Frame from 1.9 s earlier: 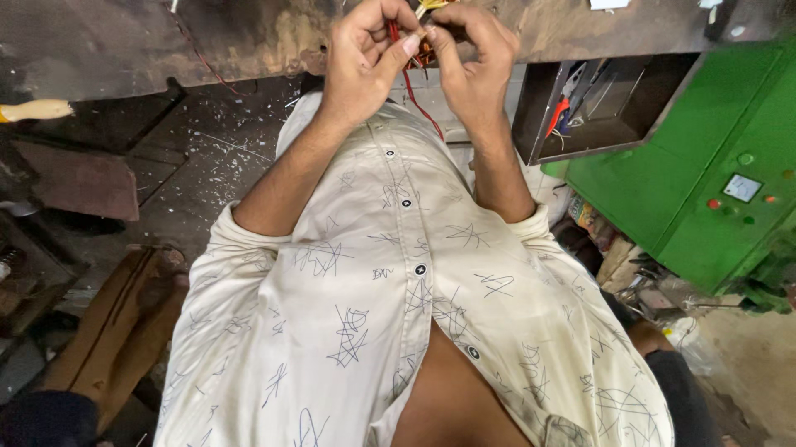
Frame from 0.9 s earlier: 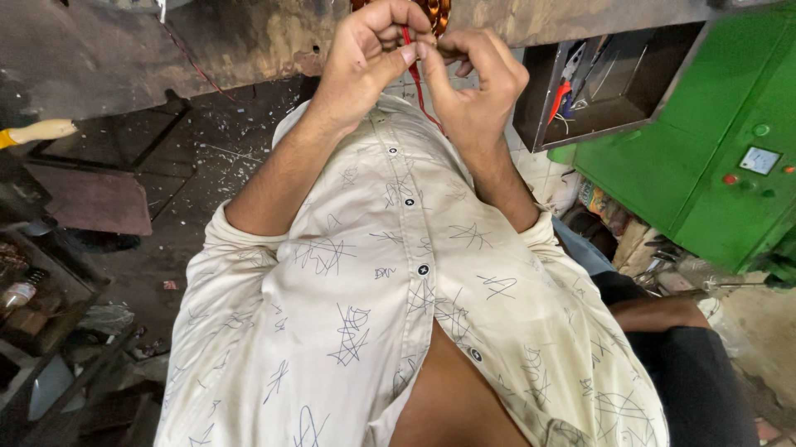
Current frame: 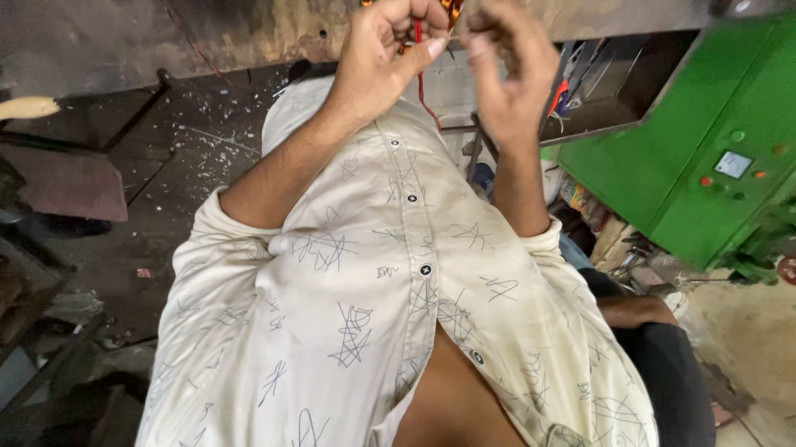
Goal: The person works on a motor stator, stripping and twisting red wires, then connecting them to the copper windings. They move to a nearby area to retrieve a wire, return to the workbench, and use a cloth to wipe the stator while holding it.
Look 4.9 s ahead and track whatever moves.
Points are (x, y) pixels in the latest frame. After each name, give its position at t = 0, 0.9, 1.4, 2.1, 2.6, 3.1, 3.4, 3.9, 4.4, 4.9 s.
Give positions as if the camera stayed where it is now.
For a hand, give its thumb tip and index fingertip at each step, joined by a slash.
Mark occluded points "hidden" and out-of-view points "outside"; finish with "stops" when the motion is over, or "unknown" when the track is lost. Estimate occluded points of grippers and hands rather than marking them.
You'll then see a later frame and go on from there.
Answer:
red wire lead: (420, 82) (417, 83) (448, 29) (358, 61) (372, 100) (378, 126) (377, 127) (404, 96) (412, 99) (414, 106)
left hand: (441, 46)/(442, 32) (437, 33)/(438, 17) (426, 41)/(425, 24) (343, 34)/(359, 11) (366, 133)/(383, 121) (350, 112)/(343, 95) (358, 87)/(363, 71) (406, 47)/(410, 34) (412, 51)/(416, 39) (403, 51)/(410, 51)
right hand: (483, 37)/(487, 19) (440, 28)/(451, 24) (503, 4)/(499, 7) (478, 43)/(483, 38) (364, 137)/(371, 121) (370, 136)/(372, 132) (403, 127)/(428, 107) (438, 84)/(449, 58) (447, 96)/(460, 73) (438, 107)/(458, 86)

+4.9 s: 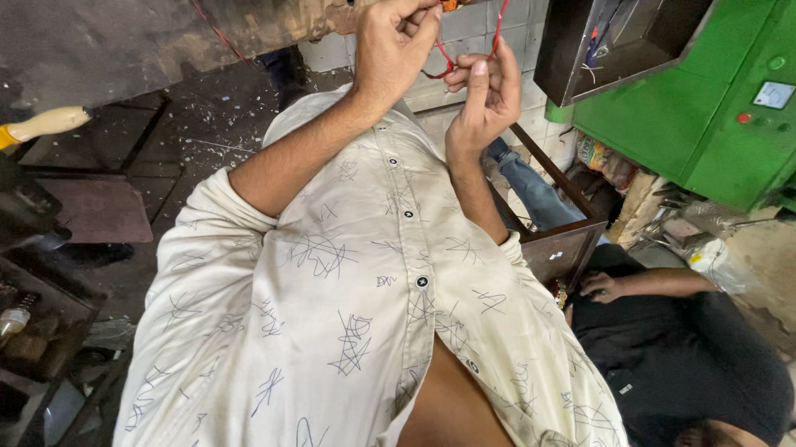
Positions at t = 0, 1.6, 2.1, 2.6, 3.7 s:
right hand: (479, 65)/(500, 37) outside outside (328, 4)/outside (486, 57)/(484, 45)

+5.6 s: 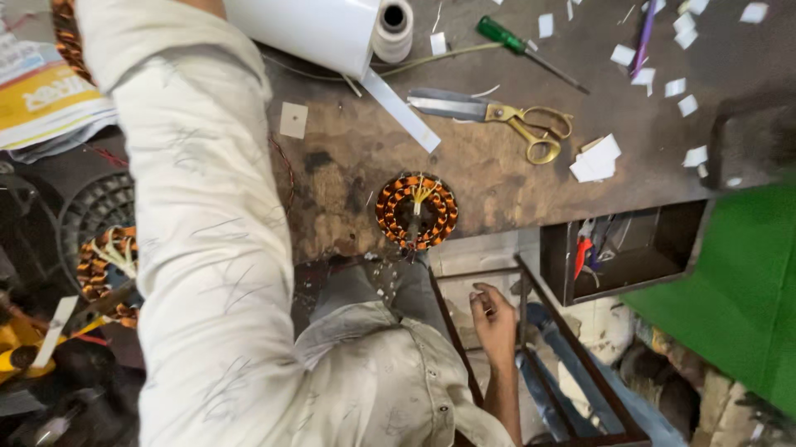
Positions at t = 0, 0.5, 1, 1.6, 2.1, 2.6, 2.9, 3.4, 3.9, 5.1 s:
copper-wound motor stator with shaft: (417, 211) (417, 211) (417, 211) (411, 212) (408, 308) (382, 341) (391, 359) (380, 381) (386, 368) (374, 387)
dirty red and olive cloth: hidden hidden hidden (345, 242) (365, 265) (373, 311) (368, 324) (351, 348) (349, 312) (337, 377)
right hand: (473, 296)/(474, 285) (477, 275)/(480, 257) (447, 181)/(444, 159) (410, 205)/(411, 193) (483, 305)/(480, 283) (439, 352)/(430, 329) (437, 375)/(438, 343) (430, 398)/(429, 358) (449, 376)/(449, 347) (445, 368)/(431, 360)

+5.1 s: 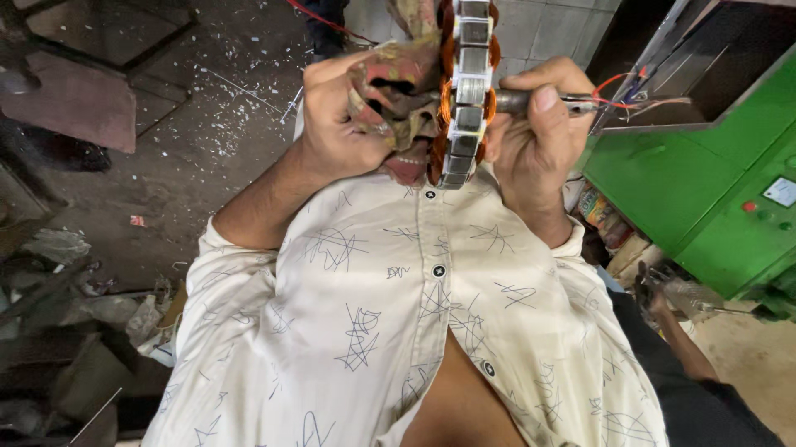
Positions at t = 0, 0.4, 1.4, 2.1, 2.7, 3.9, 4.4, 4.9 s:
copper-wound motor stator with shaft: (466, 94) (460, 98) (473, 106) (479, 104) (482, 107) (482, 114) (483, 120) (479, 121)
dirty red and olive cloth: (398, 93) (383, 84) (389, 93) (395, 96) (398, 101) stops
left hand: (419, 114)/(409, 91) (421, 120)/(405, 77) (429, 127)/(414, 83) (438, 129)/(421, 92) (440, 134)/(427, 98) (439, 140)/(416, 95) (431, 137)/(419, 93) (424, 141)/(406, 90)
right hand: (552, 92)/(519, 95) (532, 123)/(523, 86) (536, 132)/(524, 86) (543, 126)/(528, 93) (545, 126)/(529, 99) (543, 127)/(534, 90) (523, 139)/(532, 100) (525, 145)/(531, 102)

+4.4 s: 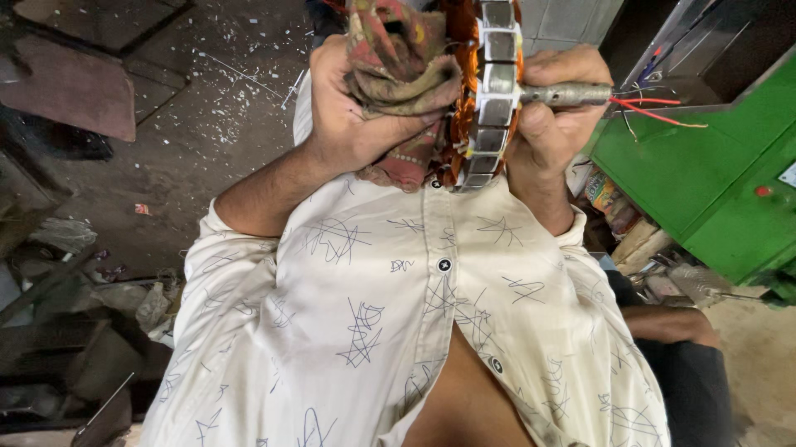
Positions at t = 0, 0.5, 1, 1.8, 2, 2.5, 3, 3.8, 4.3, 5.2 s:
copper-wound motor stator with shaft: (490, 94) (485, 96) (488, 96) (490, 98) (489, 99) (483, 97) (469, 102) (464, 103) (459, 100) (434, 91)
dirty red and olive cloth: (400, 79) (398, 80) (398, 83) (401, 84) (401, 85) (398, 81) (386, 85) (381, 82) (378, 80) (356, 69)
left hand: (434, 113)/(422, 65) (427, 118)/(408, 63) (432, 119)/(416, 66) (438, 122)/(426, 74) (440, 122)/(426, 78) (434, 117)/(420, 70) (422, 121)/(418, 73) (417, 122)/(412, 72) (415, 121)/(409, 76) (393, 95)/(382, 47)
right hand: (532, 114)/(542, 72) (534, 121)/(541, 75) (534, 123)/(537, 79) (540, 120)/(538, 80) (542, 115)/(537, 80) (537, 120)/(532, 84) (533, 125)/(521, 88) (534, 121)/(520, 99) (533, 110)/(517, 102) (516, 105)/(508, 67)

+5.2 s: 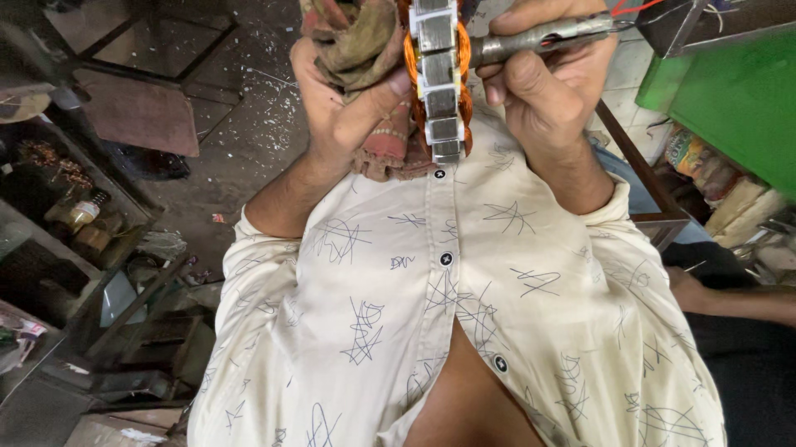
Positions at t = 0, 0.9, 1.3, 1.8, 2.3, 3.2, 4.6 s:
copper-wound motor stator with shaft: (438, 67) (428, 68) (430, 71) (426, 74) (424, 73) (414, 69) (400, 71)
dirty red and olive cloth: (358, 60) (352, 60) (354, 61) (351, 62) (349, 61) (341, 62) (330, 64)
left hand: (400, 79)/(381, 31) (398, 86)/(382, 45) (406, 93)/(400, 47) (400, 93)/(397, 49) (397, 92)/(388, 43) (383, 92)/(355, 45) (360, 82)/(330, 23)
right hand: (526, 67)/(517, 25) (528, 59)/(507, 30) (528, 54)/(531, 16) (523, 52)/(535, 11) (517, 49)/(528, 15) (512, 44)/(514, 33) (500, 56)/(505, 14)

